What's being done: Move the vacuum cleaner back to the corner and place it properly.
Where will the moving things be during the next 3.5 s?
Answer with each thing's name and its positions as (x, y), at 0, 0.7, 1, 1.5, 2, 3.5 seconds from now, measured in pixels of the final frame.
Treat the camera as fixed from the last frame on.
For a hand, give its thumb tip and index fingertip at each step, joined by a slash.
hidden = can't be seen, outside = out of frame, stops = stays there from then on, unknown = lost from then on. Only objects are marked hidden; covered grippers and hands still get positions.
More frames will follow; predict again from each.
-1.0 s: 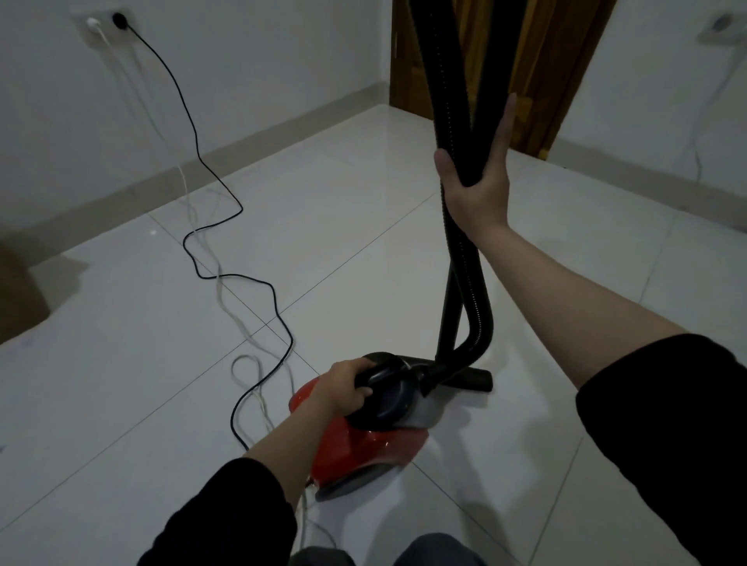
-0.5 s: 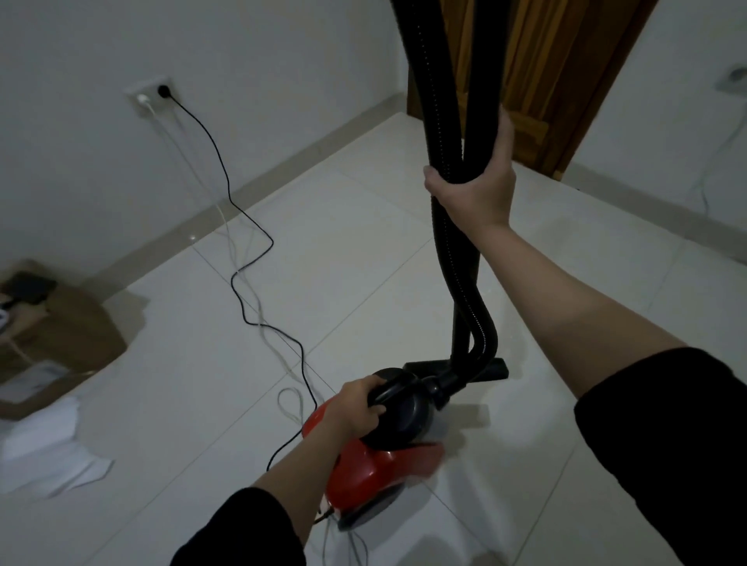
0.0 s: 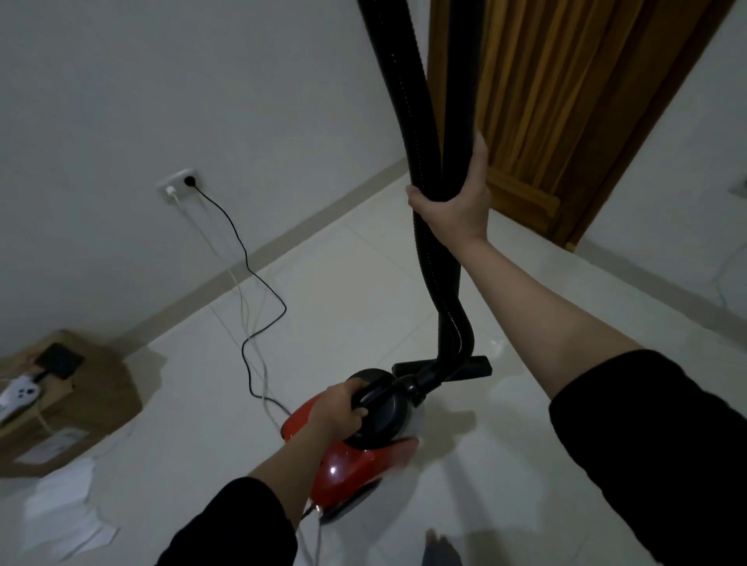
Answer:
red and black vacuum cleaner with hose: (366, 434) (402, 223) (401, 178) (394, 128) (387, 110) (393, 166)
left hand: (362, 410)/(366, 386) (393, 236)/(395, 224) (393, 197)/(395, 189) (386, 154)/(385, 149) (387, 133)/(387, 129) (386, 168)/(386, 163)
right hand: (412, 188)/(469, 130) (431, 24)/outside (426, 12)/outside (407, 5)/outside (411, 18)/(433, 2) (402, 79)/(426, 68)

